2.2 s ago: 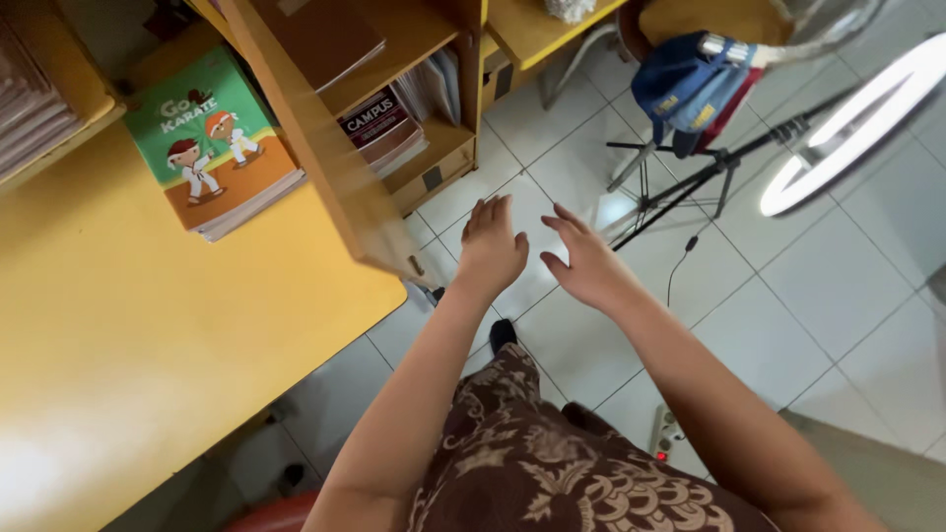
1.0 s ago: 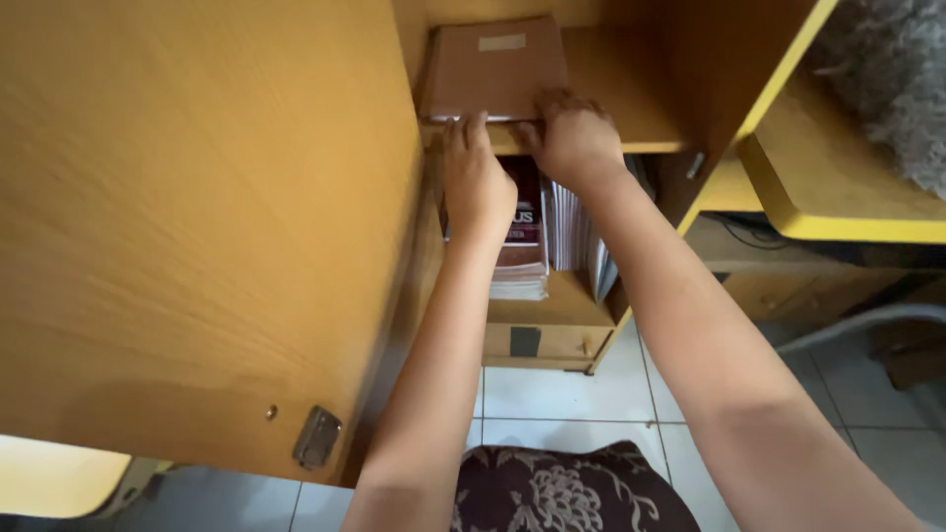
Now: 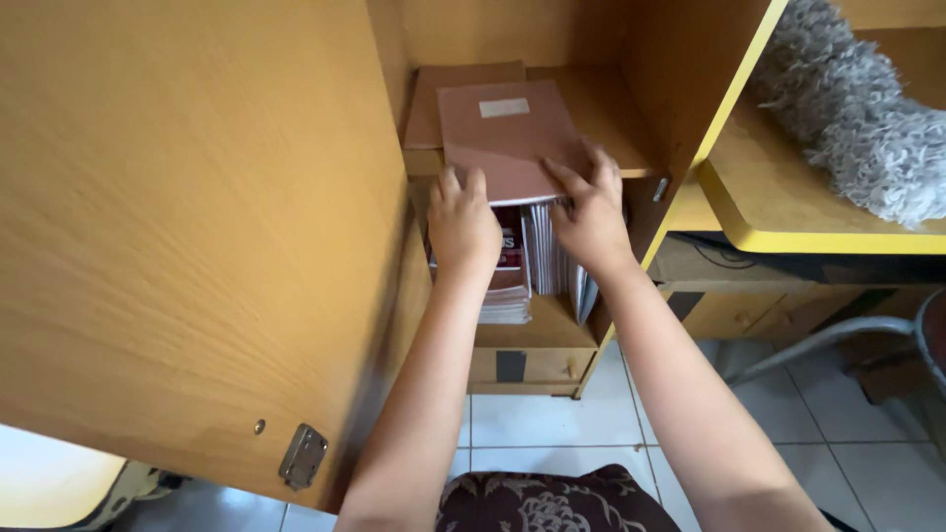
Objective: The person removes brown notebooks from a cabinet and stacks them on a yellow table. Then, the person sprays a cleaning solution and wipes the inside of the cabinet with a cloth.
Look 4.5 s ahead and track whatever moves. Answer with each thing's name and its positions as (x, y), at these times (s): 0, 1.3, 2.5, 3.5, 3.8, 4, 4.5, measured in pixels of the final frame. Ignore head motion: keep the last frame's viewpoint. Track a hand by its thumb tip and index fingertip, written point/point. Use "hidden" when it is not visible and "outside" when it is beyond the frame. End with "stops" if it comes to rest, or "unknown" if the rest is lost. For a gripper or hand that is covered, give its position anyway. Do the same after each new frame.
brown notebook with white label: (510, 140) hidden hidden outside outside outside outside

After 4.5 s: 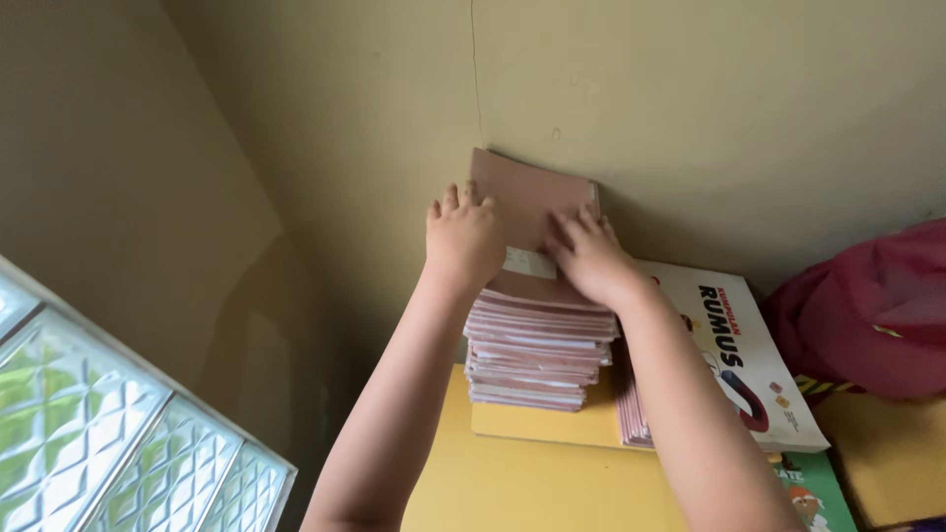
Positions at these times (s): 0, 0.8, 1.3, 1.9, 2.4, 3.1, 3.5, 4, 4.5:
brown notebook with white label: (532, 225) (533, 231) (533, 251) (533, 251) hidden hidden hidden hidden hidden
left hand: (481, 235)/(483, 204) (512, 238)/(488, 203) (620, 325)/(608, 272) outside outside outside outside outside outside
right hand: (544, 242)/(556, 204) (565, 244)/(570, 219) (644, 325)/(655, 278) outside outside outside outside outside outside

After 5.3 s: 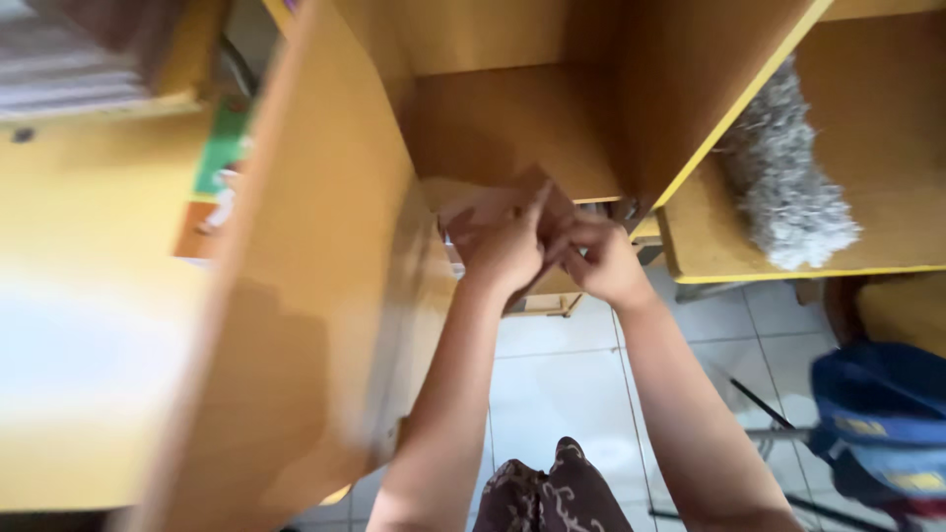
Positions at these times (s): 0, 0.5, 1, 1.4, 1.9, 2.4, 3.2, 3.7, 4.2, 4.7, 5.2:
brown notebook with orange-trimmed label: (500, 229) hidden hidden hidden hidden outside outside outside outside outside outside
left hand: (528, 247)/(537, 199) (697, 491)/(712, 426) outside unknown
right hand: (566, 254)/(551, 253) (859, 454)/(842, 434) outside unknown

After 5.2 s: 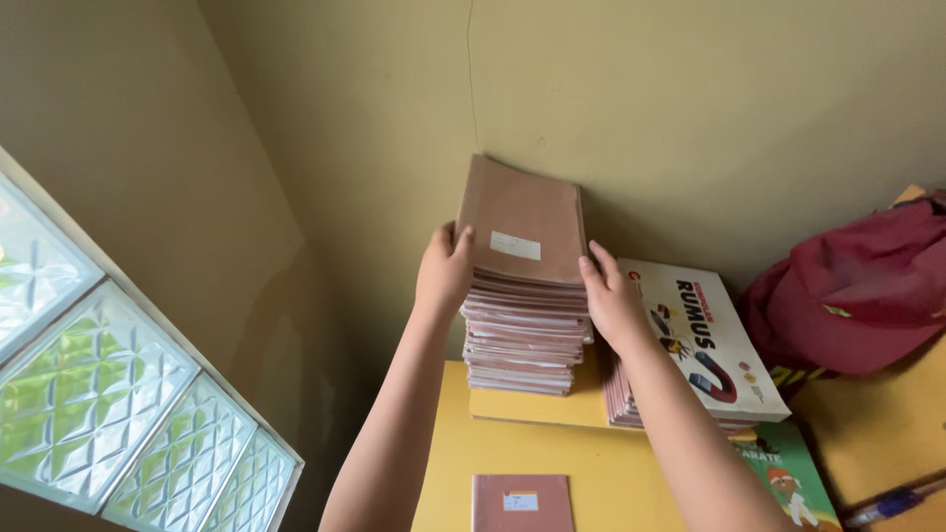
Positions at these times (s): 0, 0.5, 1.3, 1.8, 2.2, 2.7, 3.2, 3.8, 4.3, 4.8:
brown notebook with white label: (522, 222) (527, 212) (544, 246) (581, 335) (594, 489) outside outside outside outside outside
bundle of brown notebooks: (522, 245) (526, 232) (544, 261) (579, 342) (592, 495) outside outside outside outside outside
left hand: (467, 230)/(456, 224) (480, 228)/(470, 233) (508, 273)/(467, 264) (524, 368)/(486, 343) (546, 514)/(513, 466) outside outside outside outside (404, 530)/outside
right hand: (583, 263)/(594, 247) (573, 247)/(567, 240) (611, 266)/(599, 262) (660, 376)/(632, 353) outside/(653, 464) outside outside outside outside outside

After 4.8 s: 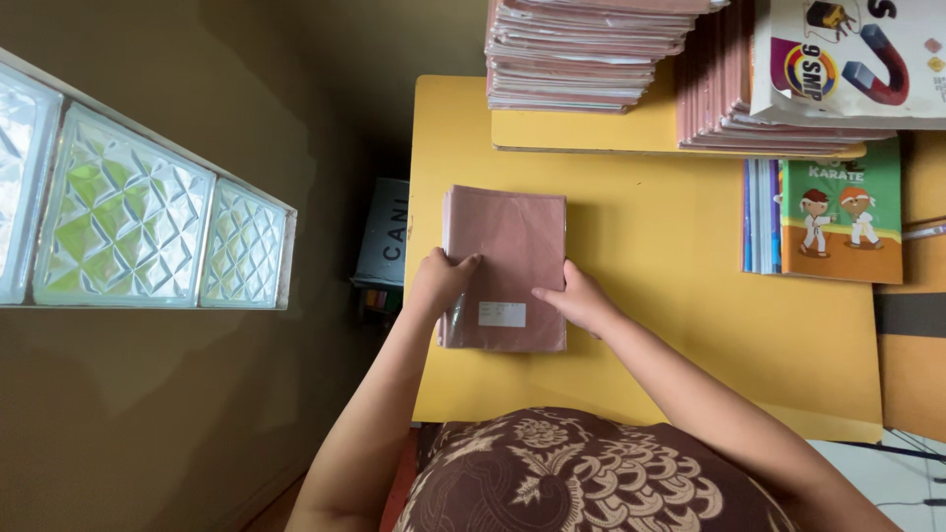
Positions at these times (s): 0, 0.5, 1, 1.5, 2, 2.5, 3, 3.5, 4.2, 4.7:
brown notebook with white label: (504, 269) (496, 264) (498, 261) (495, 259) (483, 260) (488, 262) (517, 293) stops
bundle of brown notebooks: (503, 272) (494, 267) (497, 263) (493, 262) (483, 263) (488, 265) (510, 293) stops
left hand: (476, 257)/(448, 263) (467, 254)/(437, 261) (467, 251)/(436, 257) (462, 250)/(432, 258) (454, 253)/(425, 262) (458, 255)/(423, 234) (596, 322)/(586, 292) outside outside outside
right hand: (535, 291)/(551, 262) (526, 286)/(545, 267) (527, 280)/(544, 261) (519, 276)/(555, 250) (509, 277)/(535, 252) (528, 277)/(557, 244) (654, 360)/(651, 329) outside outside outside

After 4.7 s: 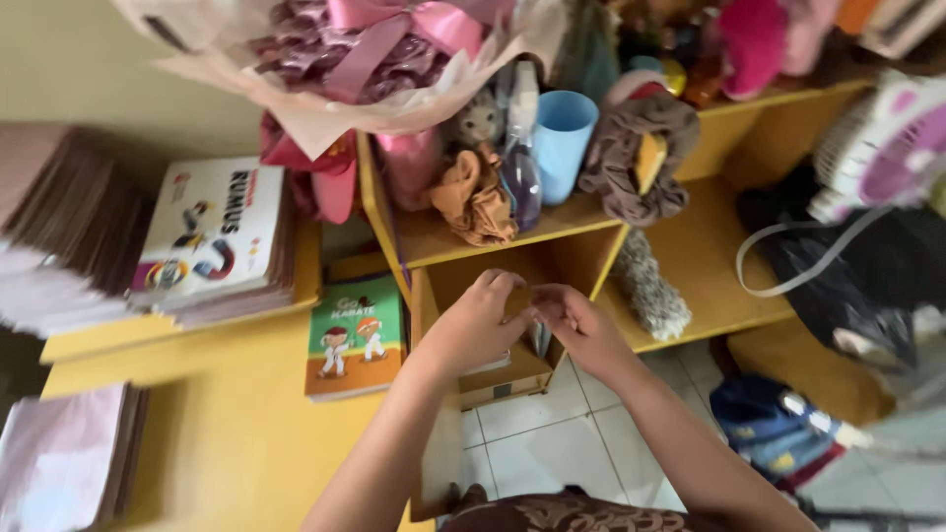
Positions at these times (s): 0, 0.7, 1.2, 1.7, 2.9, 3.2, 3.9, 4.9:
purple spray bottle: (520, 166) (520, 166) (497, 173) (519, 204) (557, 300) (565, 358) (606, 445) (601, 459)
orange-brown cloth: (473, 197) (473, 197) (473, 197) (464, 215) (498, 298) (518, 365) (572, 458) (611, 400)
left hand: (529, 316)/(516, 285) (506, 213)/(469, 175) (512, 210)/(462, 164) (507, 238)/(496, 185) (471, 293)/(467, 262) (508, 319)/(509, 298) (580, 384)/(558, 362) (601, 409)/(592, 385)
right hand: (545, 317)/(536, 293) (521, 232)/(521, 196) (525, 227)/(524, 186) (507, 220)/(526, 164) (545, 305)/(540, 269) (557, 361)/(554, 325) (600, 453)/(581, 406) (607, 404)/(593, 371)

